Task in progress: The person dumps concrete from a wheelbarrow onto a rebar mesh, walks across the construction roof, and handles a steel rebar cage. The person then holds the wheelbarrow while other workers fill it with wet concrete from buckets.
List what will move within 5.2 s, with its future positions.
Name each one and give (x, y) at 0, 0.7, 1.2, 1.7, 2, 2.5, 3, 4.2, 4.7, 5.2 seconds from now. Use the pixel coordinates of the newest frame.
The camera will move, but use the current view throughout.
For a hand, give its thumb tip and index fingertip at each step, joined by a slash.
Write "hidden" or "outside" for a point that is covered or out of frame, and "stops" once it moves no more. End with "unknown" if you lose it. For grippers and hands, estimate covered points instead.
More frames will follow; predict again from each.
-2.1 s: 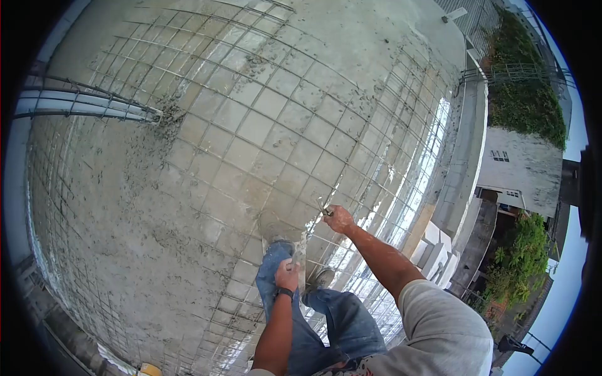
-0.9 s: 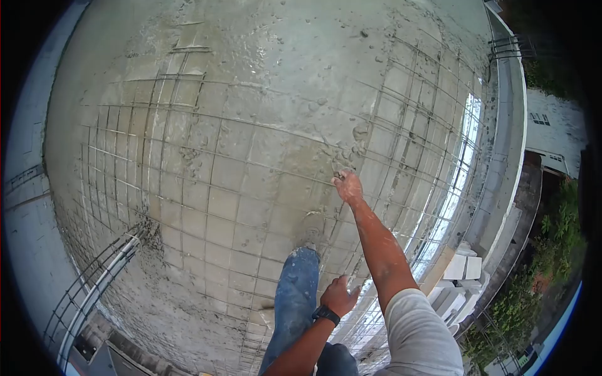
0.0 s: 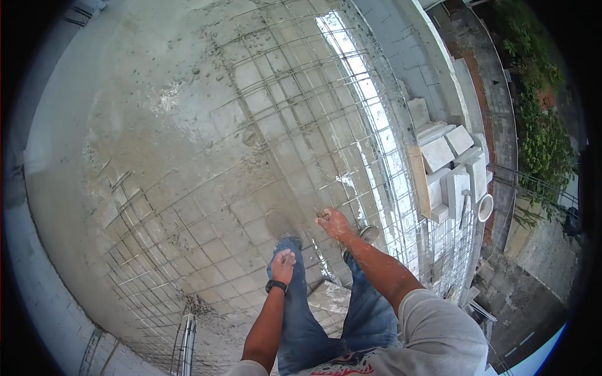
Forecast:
metal pliers: (321, 214) (548, 220) (476, 265) (489, 207) (479, 208) (413, 173) (345, 186) hidden hidden hidden
left hand: (292, 254)/(290, 252) (406, 274)/(393, 268) (395, 289)/(381, 288) (368, 298)/(359, 298) (361, 291)/(351, 288) (356, 301)/(352, 299) (344, 301)/(340, 297) (248, 276)/(246, 275) (241, 273)/(239, 272) (244, 256)/(242, 256)
right hand: (318, 220)/(324, 216) (551, 230)/(543, 220) (477, 264)/(474, 267) (490, 205)/(486, 208) (480, 202)/(480, 206) (402, 170)/(409, 171) (341, 195)/(350, 189) (272, 239)/(265, 234) stops

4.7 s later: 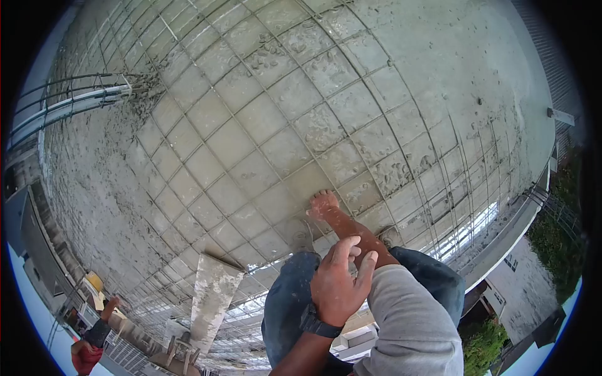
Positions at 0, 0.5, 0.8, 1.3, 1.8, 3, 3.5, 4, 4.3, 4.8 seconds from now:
metal pliers: hidden hidden hidden (453, 277) (475, 298) outside outside (190, 373) outside outside
left hand: (375, 256)/(358, 241) (396, 248)/(378, 233) (393, 254)/(380, 244) (408, 322)/(400, 313) outside/(363, 375) outside outside outside outside outside
right hand: (309, 212)/(314, 202) (315, 218)/(318, 207) (338, 235)/(340, 226) (454, 277)/(456, 274) (471, 303)/(474, 294) outside outside outside/(190, 369) outside outside

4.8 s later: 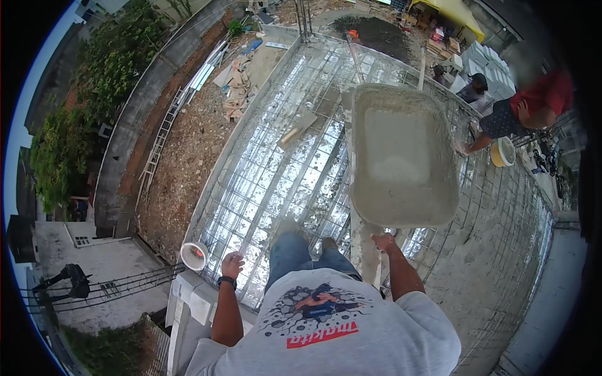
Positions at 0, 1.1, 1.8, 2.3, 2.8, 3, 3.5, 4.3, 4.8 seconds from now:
metal pliers: (375, 237) (355, 119) (365, 56) (352, 58) (351, 31) (355, 39) (376, 28) (358, 21) (343, 18)
left hand: (239, 256)/(239, 254) (240, 133)/(241, 135) (261, 66)/(260, 69) (258, 73)/(257, 76) (273, 16)/(273, 17) (291, 7)/(289, 9) (311, 7)/(312, 8) outside/(344, 1) (355, 1)/(355, 3)
right hand: (373, 235)/(378, 242) (351, 111)/(354, 118) (364, 51)/(365, 56) (349, 55)/(353, 61) (351, 28)/(351, 33) (357, 36)/(357, 41) (376, 25)/(374, 30) (361, 20)/(358, 24) (349, 17)/(346, 21)

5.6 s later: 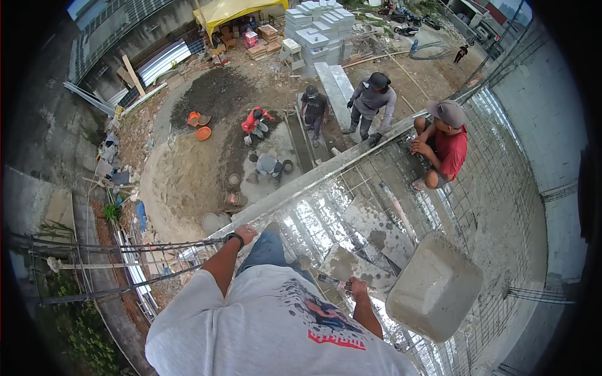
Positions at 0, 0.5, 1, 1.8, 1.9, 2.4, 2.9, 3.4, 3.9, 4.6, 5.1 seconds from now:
metal pliers: (348, 287) (338, 280) (325, 252) (314, 276) (313, 276) (313, 266) (317, 250) (314, 259) (314, 259) (317, 250) (316, 245)
left hand: (257, 233)/(254, 232) (251, 225)/(249, 228) (238, 194)/(237, 197) (247, 196)/(248, 196) (247, 195)/(249, 194) (242, 199)/(243, 201) (241, 197)/(240, 199) (243, 198)/(243, 199) (243, 197)/(243, 196) (239, 201)/(241, 202) (236, 202)/(235, 203)
right hand: (351, 276)/(348, 279) (340, 268)/(339, 272) (327, 242)/(326, 247) (319, 267)/(316, 270) (318, 266)/(315, 270) (317, 255)/(315, 260) (321, 239)/(319, 246) (319, 247)/(318, 252) (320, 246)/(317, 251) (320, 239)/(320, 245) (317, 233)/(316, 238)

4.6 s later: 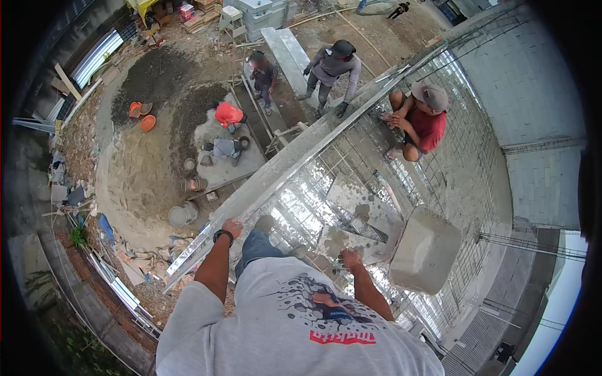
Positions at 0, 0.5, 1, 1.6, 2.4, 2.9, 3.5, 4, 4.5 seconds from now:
metal pliers: (340, 258) (338, 254) (336, 244) (339, 253) stops
right hand: (341, 249)/(341, 252) (337, 243)/(335, 247) (334, 233)/(333, 237) (337, 242)/(336, 245) stops

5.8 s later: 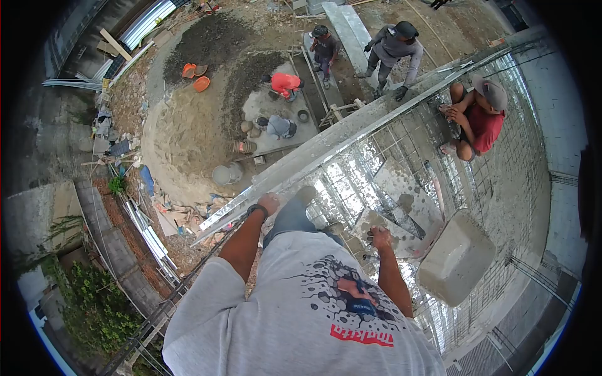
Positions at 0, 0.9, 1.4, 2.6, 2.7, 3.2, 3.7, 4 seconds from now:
metal pliers: (371, 236) (379, 254) (374, 263) (371, 259) (374, 261) (377, 262) (370, 259) (375, 257)
left hand: (279, 202)/(277, 199) (239, 289)/(232, 288) (262, 259)/(255, 256) (242, 260)/(238, 252) (226, 260)/(223, 250) (298, 191)/(296, 189) (267, 194)/(264, 195) (267, 189)/(266, 191)
right hand: (373, 226)/(370, 230) (384, 246)/(381, 248) (383, 258)/(380, 262) (376, 254)/(373, 258) (381, 255)/(377, 258) (384, 257)/(381, 256) (377, 251)/(375, 254) (381, 245)/(378, 250)

